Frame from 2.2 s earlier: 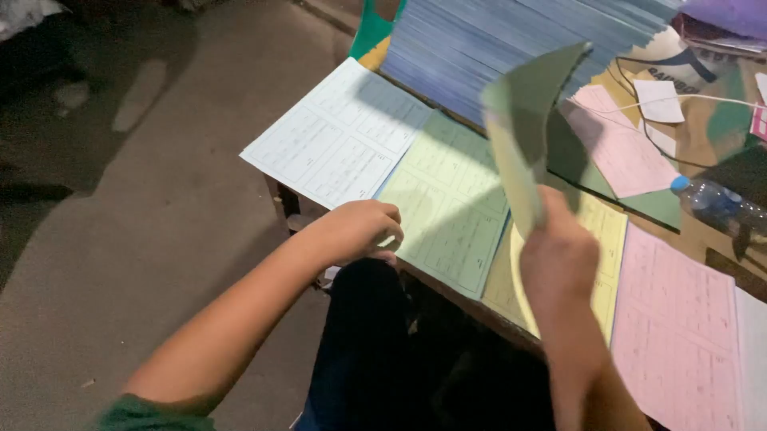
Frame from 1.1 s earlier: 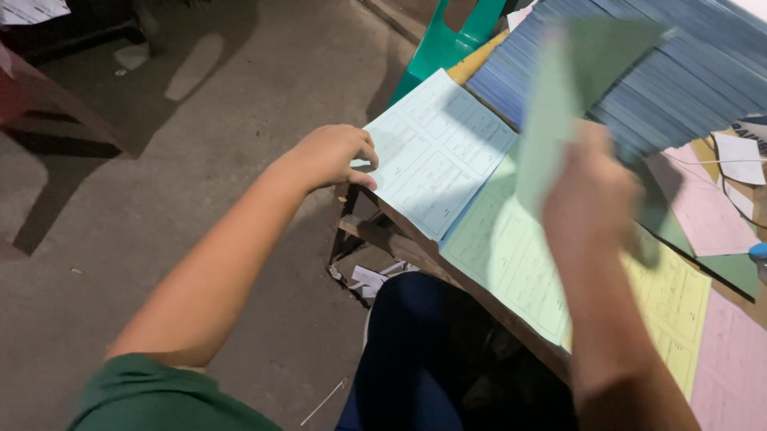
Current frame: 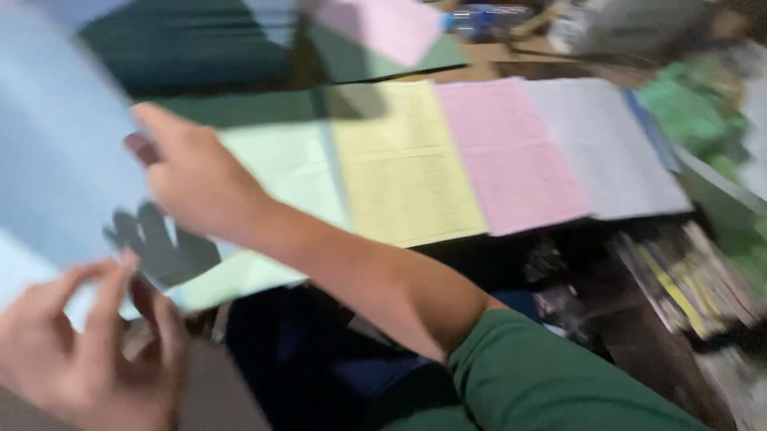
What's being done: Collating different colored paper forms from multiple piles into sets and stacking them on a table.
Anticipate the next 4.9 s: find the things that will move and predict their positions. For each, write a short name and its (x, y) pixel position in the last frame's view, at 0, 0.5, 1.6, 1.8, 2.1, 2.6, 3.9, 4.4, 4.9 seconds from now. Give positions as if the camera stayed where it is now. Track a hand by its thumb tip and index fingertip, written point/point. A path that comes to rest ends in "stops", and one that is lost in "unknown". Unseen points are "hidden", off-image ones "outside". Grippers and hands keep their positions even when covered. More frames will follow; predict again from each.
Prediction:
bundle of collated colored paper forms: (66, 156) (713, 21) (630, 132) (607, 125) (562, 94) (530, 143) (402, 154) stops
left hand: (139, 273)/(136, 253) (600, 194)/(608, 186) (646, 206)/(645, 203) (583, 205)/(570, 201) (520, 234)/(507, 231) (539, 207)/(530, 213) (385, 243)/(388, 256) (388, 246)/(389, 257) (408, 244)/(391, 256)
right hand: (146, 153)/(131, 139) outside (665, 209)/(634, 182) (674, 185)/(664, 168) (611, 161)/(589, 141) (557, 224)/(535, 195) (428, 246)/(418, 211) (431, 245)/(417, 209) (438, 241)/(419, 209)

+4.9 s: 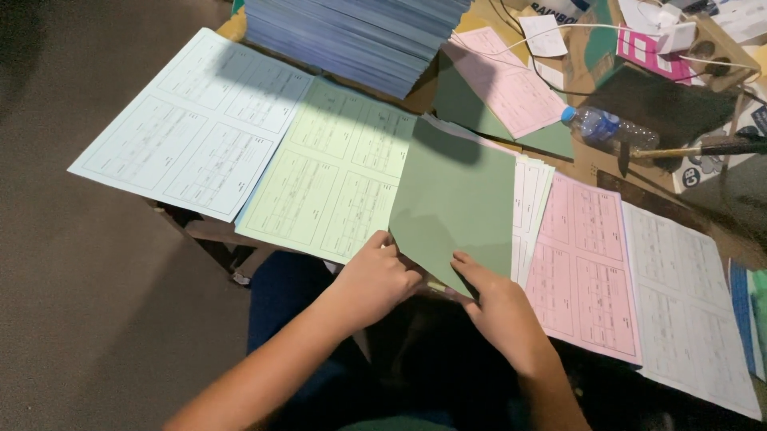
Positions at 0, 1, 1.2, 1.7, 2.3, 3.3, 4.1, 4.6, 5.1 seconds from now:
bundle of collated colored paper forms: (461, 204) (320, 155) (314, 155) (315, 157) (308, 157) (203, 34) (199, 100) (571, 144) (706, 290)
left hand: (426, 283)/(406, 284) (275, 231)/(262, 225) (263, 227)/(252, 229) (265, 229)/(251, 230) (266, 231)/(249, 235) (132, 186)/(119, 169) (120, 149)/(116, 147) (507, 296)/(516, 289) (663, 388)/(647, 368)
right hand: (455, 296)/(453, 259) (335, 221)/(325, 207) (315, 238)/(315, 221) (310, 255)/(311, 222) (299, 255)/(304, 226) (240, 131)/(223, 115) (204, 144)/(202, 140) (744, 182)/(763, 190) (725, 353)/(706, 337)

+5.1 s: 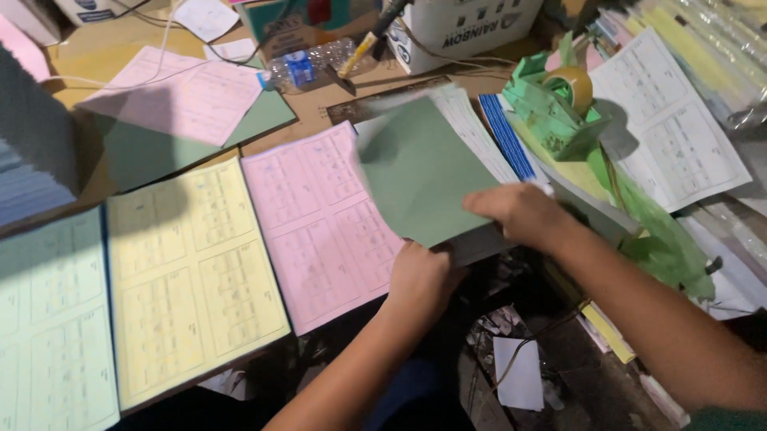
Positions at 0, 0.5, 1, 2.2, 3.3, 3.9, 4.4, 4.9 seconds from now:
bundle of collated colored paper forms: (434, 168) (444, 180) (379, 137) (134, 181) (135, 289) (134, 275) outside outside
left hand: (460, 275)/(442, 267) (456, 262)/(449, 264) (339, 304)/(324, 300) (182, 385)/(168, 370) (160, 392)/(147, 401) outside outside outside
right hand: (482, 207)/(464, 205) (493, 245)/(476, 227) (443, 191)/(429, 180) (212, 256)/(232, 227) (205, 354)/(186, 340) (162, 281)/(207, 288) (58, 415)/(27, 405) outside/(18, 420)

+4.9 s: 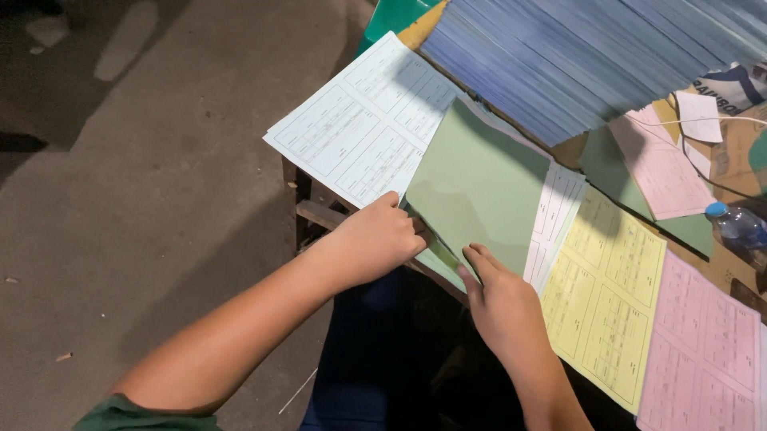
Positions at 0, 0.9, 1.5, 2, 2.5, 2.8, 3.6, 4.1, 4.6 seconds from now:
bundle of collated colored paper forms: (485, 192) (405, 42) (403, 112) (664, 291) (634, 319) outside outside (724, 313) (743, 361)
left hand: (394, 236)/(391, 255) (321, 178)/(311, 158) (324, 134)/(318, 129) (540, 246)/(540, 228) (573, 283)/(571, 249) (654, 316)/(637, 266) (651, 318)/(673, 288) (627, 299)/(601, 266) (669, 329)/(640, 291)
right hand: (462, 273)/(465, 251) (417, 145)/(409, 136) (355, 167)/(370, 165) outside (685, 383)/(693, 364) outside outside (726, 372)/(737, 379) outside

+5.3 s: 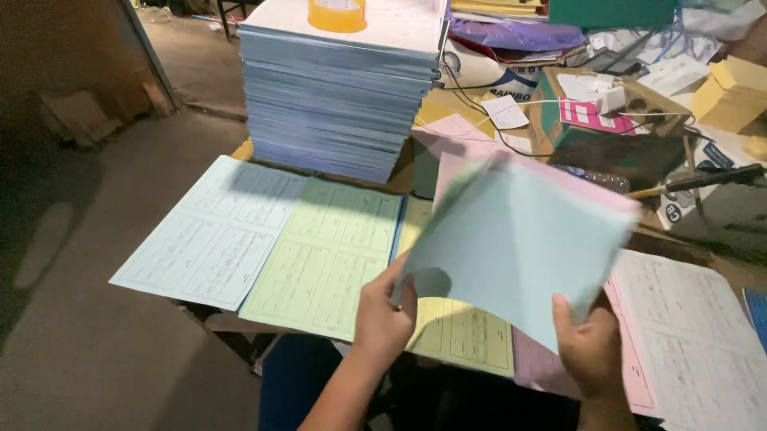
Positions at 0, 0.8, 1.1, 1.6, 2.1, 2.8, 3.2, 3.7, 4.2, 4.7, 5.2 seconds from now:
bundle of collated colored paper forms: (521, 245) (467, 262) (525, 247) (512, 262) (509, 292) (508, 230) (468, 268) (495, 225) (473, 268) (500, 240) (500, 288)
left hand: (420, 283)/(427, 245) (405, 303)/(418, 257) (403, 284)/(388, 244) (414, 289)/(408, 261) (413, 284)/(387, 253) (394, 283)/(397, 237) (386, 261)/(349, 252) (388, 275)/(395, 243) (399, 270)/(377, 256) (387, 273)/(377, 229) (397, 290)/(396, 244)
right hand: (554, 297)/(561, 289) (523, 312)/(522, 269) (574, 315)/(594, 301) (544, 306)/(563, 302) (588, 323)/(605, 316) (553, 292)/(565, 282) (546, 282)/(558, 298) (537, 296)/(552, 284) (542, 286)/(562, 283) (572, 312)/(589, 285) (596, 313)/(631, 271)

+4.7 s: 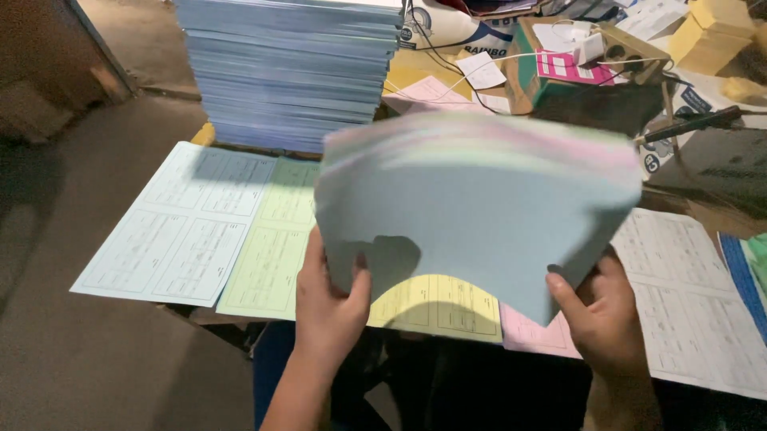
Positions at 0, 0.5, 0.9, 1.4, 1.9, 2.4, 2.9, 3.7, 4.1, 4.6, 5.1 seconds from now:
bundle of collated colored paper forms: (477, 210) (480, 260) (471, 255) (461, 244) (467, 243) (486, 241) (474, 280) (487, 207) (501, 189) (476, 210) (493, 193)
left hand: (361, 256)/(347, 210) (375, 272)/(367, 225) (372, 261)/(314, 225) (368, 255)/(358, 238) (359, 253)/(360, 239) (369, 260)/(372, 256) (375, 281)/(396, 264) (447, 248)/(406, 216) (445, 258)/(454, 218) (419, 230)/(378, 206) (417, 252)/(400, 210)
right hand: (554, 276)/(570, 247) (577, 275)/(610, 230) (569, 275)/(625, 237) (544, 264)/(552, 249) (550, 268)/(556, 260) (555, 265)/(566, 260) (473, 277)/(464, 214) (518, 245)/(531, 238) (498, 243)/(505, 237) (514, 244)/(531, 212) (507, 257)/(538, 213)

